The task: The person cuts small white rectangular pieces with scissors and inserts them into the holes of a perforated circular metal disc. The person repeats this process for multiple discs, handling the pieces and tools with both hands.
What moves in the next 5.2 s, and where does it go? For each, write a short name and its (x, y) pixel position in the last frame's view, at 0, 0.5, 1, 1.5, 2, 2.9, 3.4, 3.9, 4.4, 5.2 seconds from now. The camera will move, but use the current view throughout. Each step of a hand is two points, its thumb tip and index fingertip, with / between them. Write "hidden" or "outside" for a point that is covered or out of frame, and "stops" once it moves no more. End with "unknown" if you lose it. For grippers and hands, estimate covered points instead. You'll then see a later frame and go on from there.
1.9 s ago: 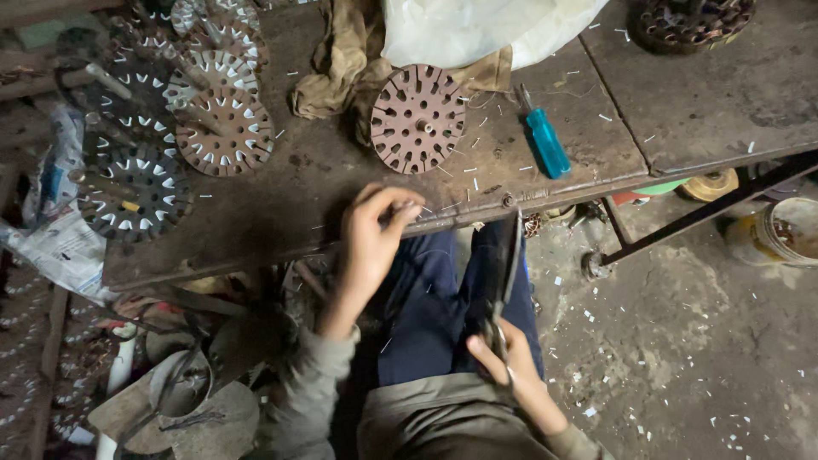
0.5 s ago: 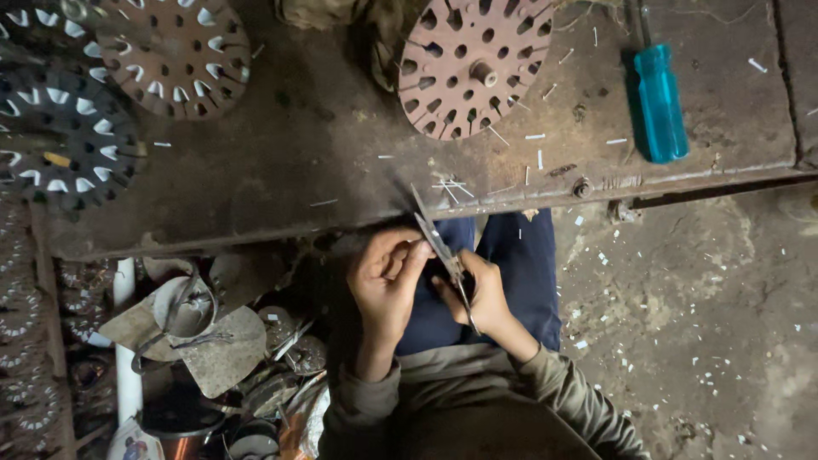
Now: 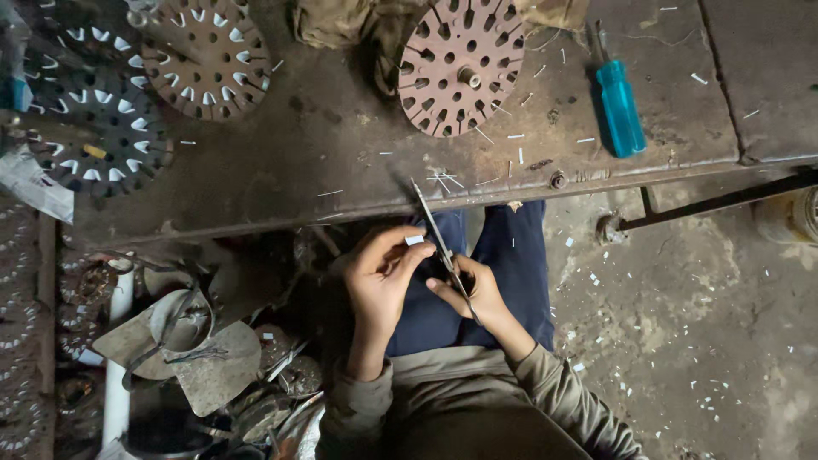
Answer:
large metal scissors: (446, 257) (429, 299) (433, 318) (426, 328) (425, 319) (423, 325) (429, 316) (435, 318) (434, 343) (432, 411)
small white rectangular piece: (414, 239) (364, 249) (385, 256) (372, 259) (355, 266) (341, 265) (386, 257) (393, 260) (297, 280) (430, 293)
left hand: (423, 246)/(414, 227) (371, 258)/(361, 243) (388, 268)/(379, 245) (372, 264)/(361, 245) (368, 273)/(349, 261) (344, 270)/(330, 253) (382, 262)/(375, 245) (391, 268)/(383, 251) (301, 285)/(287, 275) (425, 306)/(425, 292)
right hand: (431, 284)/(458, 286) (435, 349)/(432, 321) (421, 351)/(444, 353) (415, 348)/(437, 356) (415, 350)/(434, 354) (428, 376)/(429, 351) (429, 360)/(428, 335) (425, 346)/(445, 352) (500, 398)/(492, 368) (447, 301)/(445, 294)

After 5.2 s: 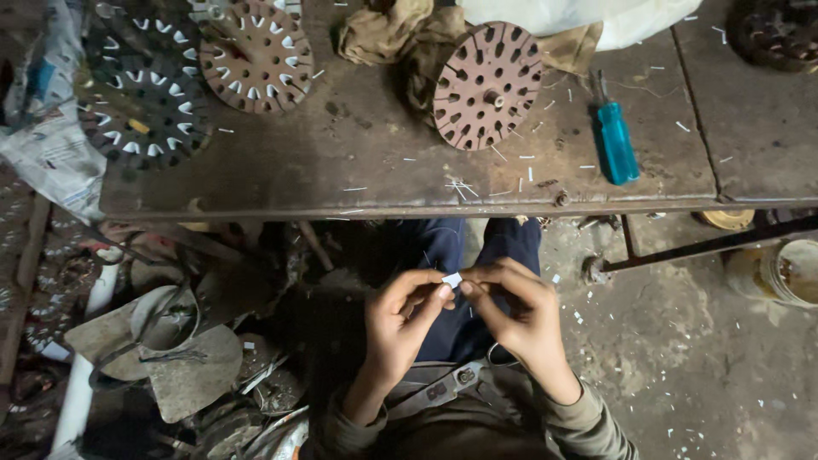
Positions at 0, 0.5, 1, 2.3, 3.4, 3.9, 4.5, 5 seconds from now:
pinkish perforated metal disc with shaft: (487, 87) (487, 87) (487, 87) (549, 72) (539, 157) (553, 148) (522, 86) (512, 77)
small white rectangular piece: (451, 280) (444, 279) (459, 264) (543, 99) hidden hidden hidden (509, 41)
left hand: (444, 293)/(445, 280) (444, 289)/(441, 288) (451, 263)/(435, 260) (504, 100)/(525, 71) (524, 180)/(533, 140) (538, 192)/(552, 142) (503, 103)/(503, 73) (477, 60)/(470, 27)
right hand: (469, 286)/(468, 278) (456, 281)/(459, 281) (464, 279)/(466, 264) (558, 109)/(585, 50) (546, 185)/(564, 158) (554, 180)/(578, 167) (535, 105)/(546, 59) (553, 68)/(572, 20)

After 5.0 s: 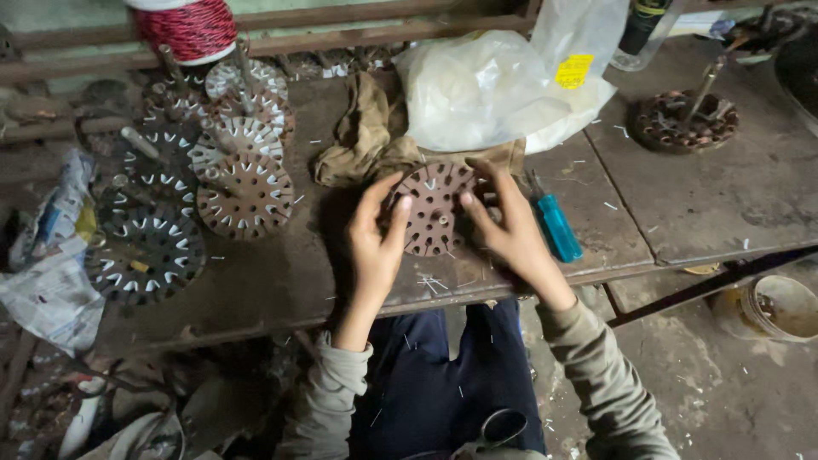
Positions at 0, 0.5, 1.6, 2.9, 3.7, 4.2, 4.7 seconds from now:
large metal scissors: (486, 437) (486, 437) (486, 437) outside (431, 357) (419, 369) (424, 377)
small white rectangular piece: hidden hidden hidden (378, 150) (374, 262) (372, 328) (386, 330)
left hand: (407, 201)/(399, 178) (423, 125)/(436, 118) (430, 85)/(438, 82) (352, 226)/(343, 207) (346, 280)/(354, 269) (373, 337)/(370, 318) (392, 332)/(389, 322)
right hand: (467, 198)/(473, 164) (487, 216)/(501, 184) (483, 216)/(506, 210) outside/(507, 447) (427, 416)/(425, 379) (407, 413)/(424, 396) (407, 409)/(431, 400)

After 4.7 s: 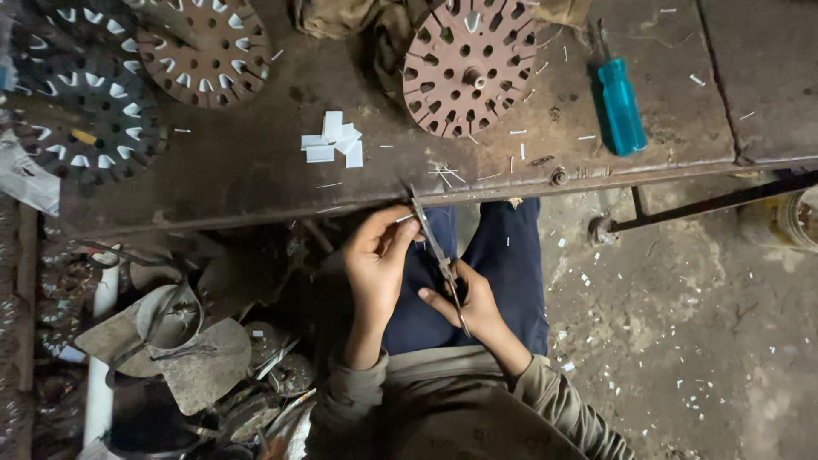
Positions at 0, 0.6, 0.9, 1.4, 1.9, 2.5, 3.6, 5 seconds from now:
large metal scissors: (444, 266) (448, 267) (452, 271) (446, 273) (450, 281) (441, 318) stops
small white rectangular piece: (405, 218) (425, 220) (427, 227) (418, 248) (381, 232) (401, 245) (369, 260) (394, 249)
left hand: (412, 222)/(409, 210) (419, 220)/(416, 214) (420, 235)/(420, 226) (422, 254)/(414, 240) (394, 240)/(388, 229) (396, 250)/(387, 235) (392, 260)/(380, 249) (390, 253)/(384, 237)
right hand: (423, 294)/(448, 289) (436, 286)/(455, 293) (429, 295)/(455, 289) (430, 296)/(458, 302) (435, 307)/(453, 305) (435, 360)/(449, 349) (427, 352)/(440, 346) (428, 356)/(443, 347)

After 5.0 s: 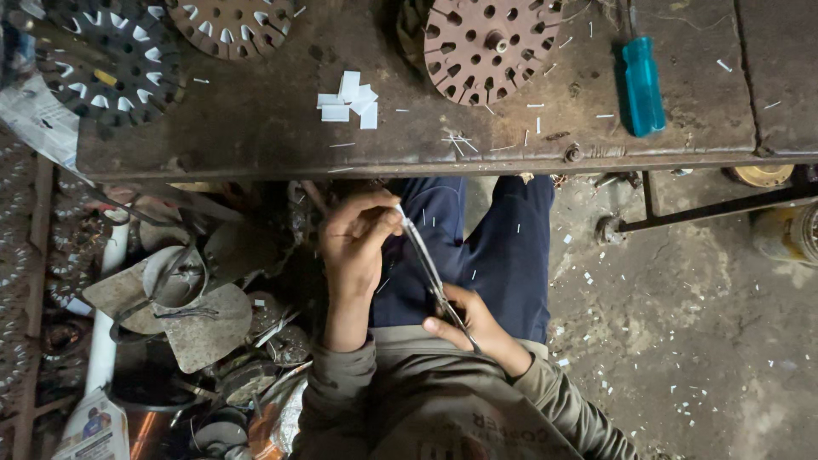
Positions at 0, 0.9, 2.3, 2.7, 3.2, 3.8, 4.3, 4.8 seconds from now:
large metal scissors: (437, 291) (435, 318) (451, 325) stops
pinkish perforated metal disc with shaft: (492, 37) (492, 37) (492, 37) (495, 15) (514, 30) (526, 52) (534, 120) (464, 8)
small white rectangular piece: (400, 212) (335, 230) (465, 228) (478, 193) (500, 139) (536, 50) (507, 29) (481, 9)
left hand: (395, 215)/(390, 199) (334, 229)/(320, 211) (457, 225)/(439, 223) (433, 31)/outside (474, 49)/outside (528, 81)/(519, 13) (526, 126)/(528, 80) (461, 18)/outside
right hand: (425, 324)/(441, 317) (473, 341)/(469, 322) (472, 245)/(475, 227) (500, 16)/outside (513, 41)/outside (554, 71)/outside (572, 117)/(597, 80) (492, 16)/outside

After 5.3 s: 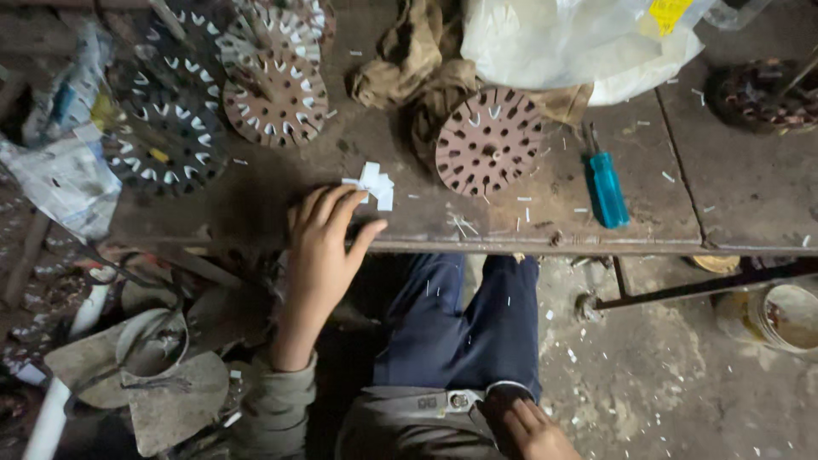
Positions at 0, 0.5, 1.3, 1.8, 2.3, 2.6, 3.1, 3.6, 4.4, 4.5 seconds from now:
large metal scissors: (450, 401) (453, 373) (422, 286) (423, 293) (430, 319) (422, 351) (422, 368) stops
small white rectangular piece: (359, 197) (349, 242) (392, 257) (382, 255) (372, 258) (368, 256) (377, 283) (338, 282) (361, 282) (360, 276)
left hand: (377, 222)/(359, 194) (347, 254)/(346, 244) (399, 263)/(396, 253) (391, 267)/(377, 251) (383, 267)/(377, 255) (371, 265)/(363, 247) (376, 290)/(374, 269) (343, 288)/(330, 269) (373, 289)/(366, 274) (372, 287)/(364, 271)
right hand: (515, 426)/(504, 400) (467, 405)/(480, 391) (409, 313)/(433, 310) (412, 319)/(439, 325) (424, 354)/(434, 348) (440, 397)/(417, 373) (424, 414)/(426, 397) (430, 410)/(425, 399) (435, 419)/(418, 397) (433, 420)/(418, 399)

